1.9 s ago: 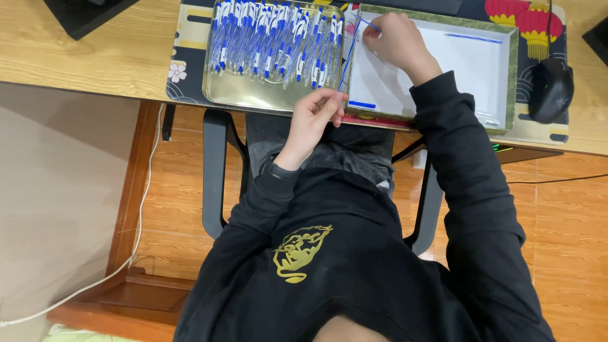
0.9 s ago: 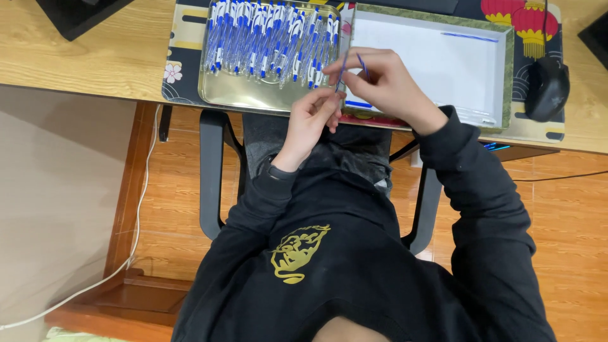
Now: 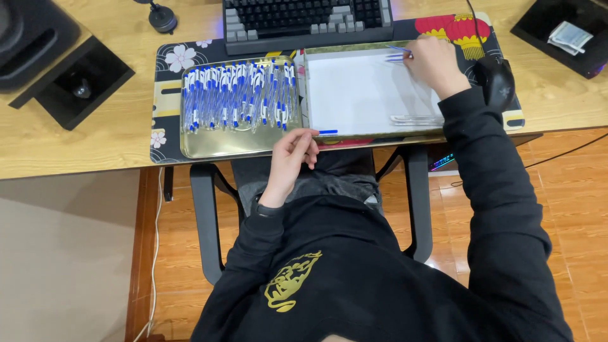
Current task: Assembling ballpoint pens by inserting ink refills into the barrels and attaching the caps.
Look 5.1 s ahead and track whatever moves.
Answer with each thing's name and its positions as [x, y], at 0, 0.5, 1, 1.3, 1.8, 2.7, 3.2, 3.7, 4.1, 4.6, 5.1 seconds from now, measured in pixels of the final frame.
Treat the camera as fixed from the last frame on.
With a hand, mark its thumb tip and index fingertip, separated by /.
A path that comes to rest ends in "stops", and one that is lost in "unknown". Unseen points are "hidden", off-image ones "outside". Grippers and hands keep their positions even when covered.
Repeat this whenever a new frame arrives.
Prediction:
blue ink refill: [399, 49] [398, 49] [401, 47] [401, 64] [364, 116] [359, 126] [367, 111] [365, 124] [348, 149] [352, 152] [339, 163]
blue ink refill: [396, 59] [395, 56] [397, 54] [408, 53] hidden hidden hidden hidden hidden hidden hidden
clear pen barrel with white clip: hidden hidden hidden hidden hidden [256, 85] [317, 135] [303, 155] [302, 142] [306, 143] [307, 132]
left hand: [309, 136]/[320, 134] [310, 135]/[321, 135] [298, 130]/[308, 128] [258, 118]/[266, 113] [292, 114]/[291, 107] [284, 110]/[273, 106] [310, 143]/[309, 132] [298, 137]/[298, 132] [301, 131]/[304, 112] [301, 131]/[310, 120] [302, 131]/[303, 120]
right hand: [407, 55]/[412, 59] [404, 50]/[412, 47] [406, 51]/[415, 48] [395, 68]/[397, 72] [364, 123]/[356, 117] [365, 127]/[351, 129] [362, 120]/[356, 102] [358, 121]/[338, 123] [327, 140]/[319, 137] [327, 139]/[320, 134] [316, 146]/[310, 138]

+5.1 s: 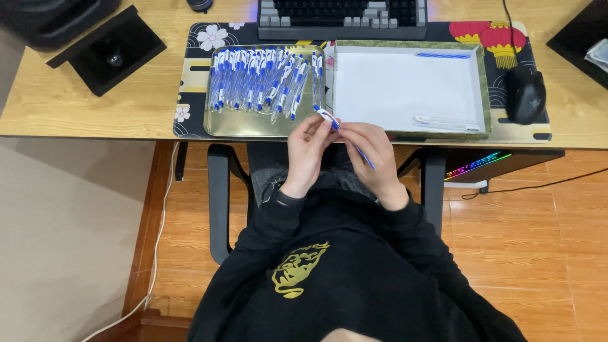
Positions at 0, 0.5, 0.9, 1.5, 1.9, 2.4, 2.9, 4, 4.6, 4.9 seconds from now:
blue ink refill: [364, 157] [381, 137] [399, 126] [410, 125] [349, 99] [347, 109] [355, 128] [503, 56] [445, 85] [443, 91]
clear pen barrel with white clip: [333, 123] [343, 137] [345, 144] [360, 147] [370, 171] [365, 162] [335, 139] [444, 49] [438, 96] [442, 109]
blue pen plunger: hidden hidden hidden [375, 132] [349, 102] [347, 114] [354, 114] stops
blue ink refill: hidden hidden hidden hidden hidden hidden hidden [370, 112] [344, 98] [344, 97]
small metal spring: hidden hidden hidden hidden hidden hidden hidden [381, 94] [350, 77] [350, 75]
left hand: [328, 123]/[330, 112] [343, 134]/[339, 120] [349, 142]/[342, 127] [366, 155]/[364, 141] [372, 179]/[379, 166] [367, 171]/[373, 159] [332, 130]/[329, 108] [355, 139]/[362, 138] [336, 128]/[343, 125] [337, 128]/[343, 126]
right hand: [343, 137]/[339, 128] [356, 133]/[351, 131] [383, 124]/[368, 124] [379, 125]/[373, 126] [346, 107]/[344, 103] [337, 113]/[335, 112] [345, 128]/[339, 132] [450, 46]/[436, 42] [439, 96]/[441, 96] [441, 106]/[442, 108]

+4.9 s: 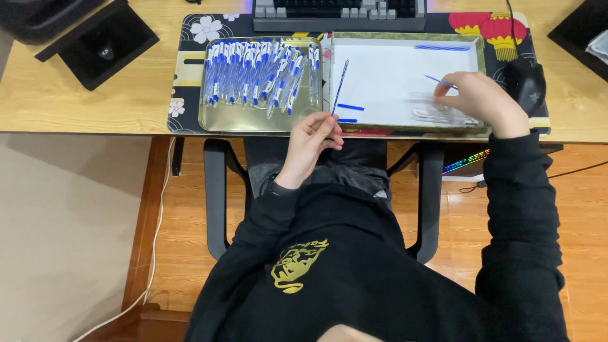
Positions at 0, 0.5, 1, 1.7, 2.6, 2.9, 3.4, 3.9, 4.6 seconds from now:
blue ink refill: [441, 82] [446, 92] [356, 92] [436, 38] [357, 38] [345, 44] [317, 87] [418, 35] [433, 47]
clear pen barrel with white clip: [439, 100] [441, 113] [435, 110] stops
blue ink refill: [339, 88] [340, 87] [341, 88] [345, 89] [320, 69] [321, 69] [302, 83] [421, 46] [429, 49]
left hand: [332, 121]/[338, 118] [331, 119]/[337, 116] [330, 119]/[336, 115] [334, 121]/[338, 118] [314, 108]/[321, 106] [314, 109]/[322, 107] [309, 107]/[318, 108] [319, 114]/[330, 105] [324, 116]/[335, 112]
right hand: [439, 98]/[439, 100] [444, 107]/[445, 112] [352, 102]/[351, 97] [400, 28]/[390, 40] [356, 49]/[361, 63] [346, 50]/[343, 42] [308, 91]/[301, 75] [425, 35]/[431, 33] [445, 48]/[455, 45]

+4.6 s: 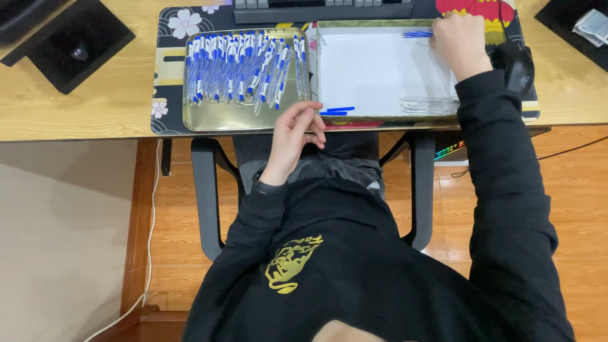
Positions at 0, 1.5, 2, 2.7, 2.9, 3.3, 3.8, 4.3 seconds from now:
blue ink refill: [421, 33] [371, 84] [382, 100] [394, 114] [398, 119] [384, 129] [360, 142] [368, 126]
clear pen barrel with white clip: [301, 65] [287, 61] [351, 107] [331, 123] [333, 119] [332, 127] [321, 114] [329, 128]
left hand: [313, 112]/[324, 107] [279, 82]/[281, 60] [329, 128]/[340, 112] [336, 127]/[338, 118] [333, 123]/[338, 119] [328, 119]/[331, 109] [322, 117]/[321, 105] [332, 125]/[325, 111]
right hand: [432, 34]/[442, 31] [365, 87]/[358, 84] [360, 92]/[349, 92] [378, 108]/[358, 117] [369, 109]/[356, 113] [352, 118]/[347, 114] [334, 126]/[331, 122] [339, 123]/[333, 119]

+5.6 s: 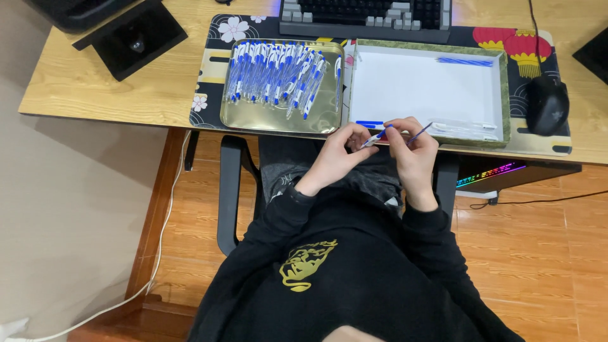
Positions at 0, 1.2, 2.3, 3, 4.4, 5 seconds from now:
blue ink refill: [418, 134] [411, 103] [417, 111] [394, 126] [367, 105] [360, 136]
clear pen barrel with white clip: [369, 143] [358, 131] [352, 132] [342, 141] [332, 133] [326, 137]
blue pen plunger: [383, 133] [374, 114] [381, 118] [371, 129] [366, 119] [366, 120]
left hand: [374, 151]/[370, 138] [360, 137]/[363, 127] [358, 133]/[362, 122] [365, 140]/[366, 134] [352, 125]/[360, 120] [299, 111]/[322, 107]
right hand: [387, 127]/[385, 124] [383, 107]/[378, 104] [383, 111]/[380, 109] [367, 125]/[368, 123] [366, 118]/[367, 115] [353, 139]/[348, 138]

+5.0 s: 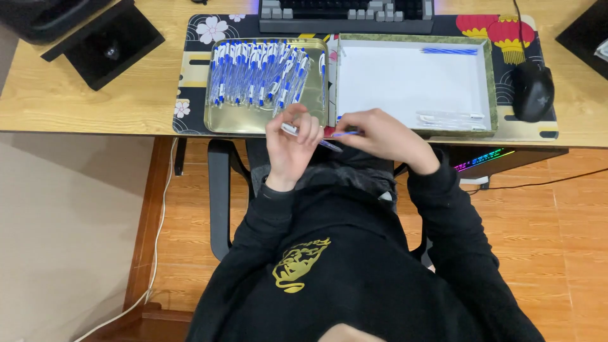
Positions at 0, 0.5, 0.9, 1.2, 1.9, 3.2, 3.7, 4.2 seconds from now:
blue ink refill: [346, 134] [416, 80] [388, 98] [511, 41] [477, 58] [439, 85] [390, 38] [350, 39]
clear pen barrel with white clip: [311, 138] [356, 114] [357, 105] [448, 53] [453, 105] [453, 105] hidden hidden
blue ink refill: hidden hidden hidden [368, 122] [360, 109] [368, 109] [361, 97] [343, 88]
small metal spring: hidden hidden hidden [381, 105] [369, 88] [379, 87] [376, 63] hidden
left hand: [282, 112]/[305, 107] [324, 146]/[337, 122] [355, 136]/[357, 139] [357, 140]/[363, 139] [355, 136]/[358, 140] [356, 136]/[360, 139] [349, 131]/[355, 132] [336, 124]/[343, 124]
right hand: [339, 137]/[334, 136] [378, 99]/[377, 91] [351, 113]/[347, 107] [445, 54]/[434, 49] [455, 66]/[443, 74] [417, 85]/[405, 83] [372, 47]/[378, 64] [349, 44]/[361, 61]

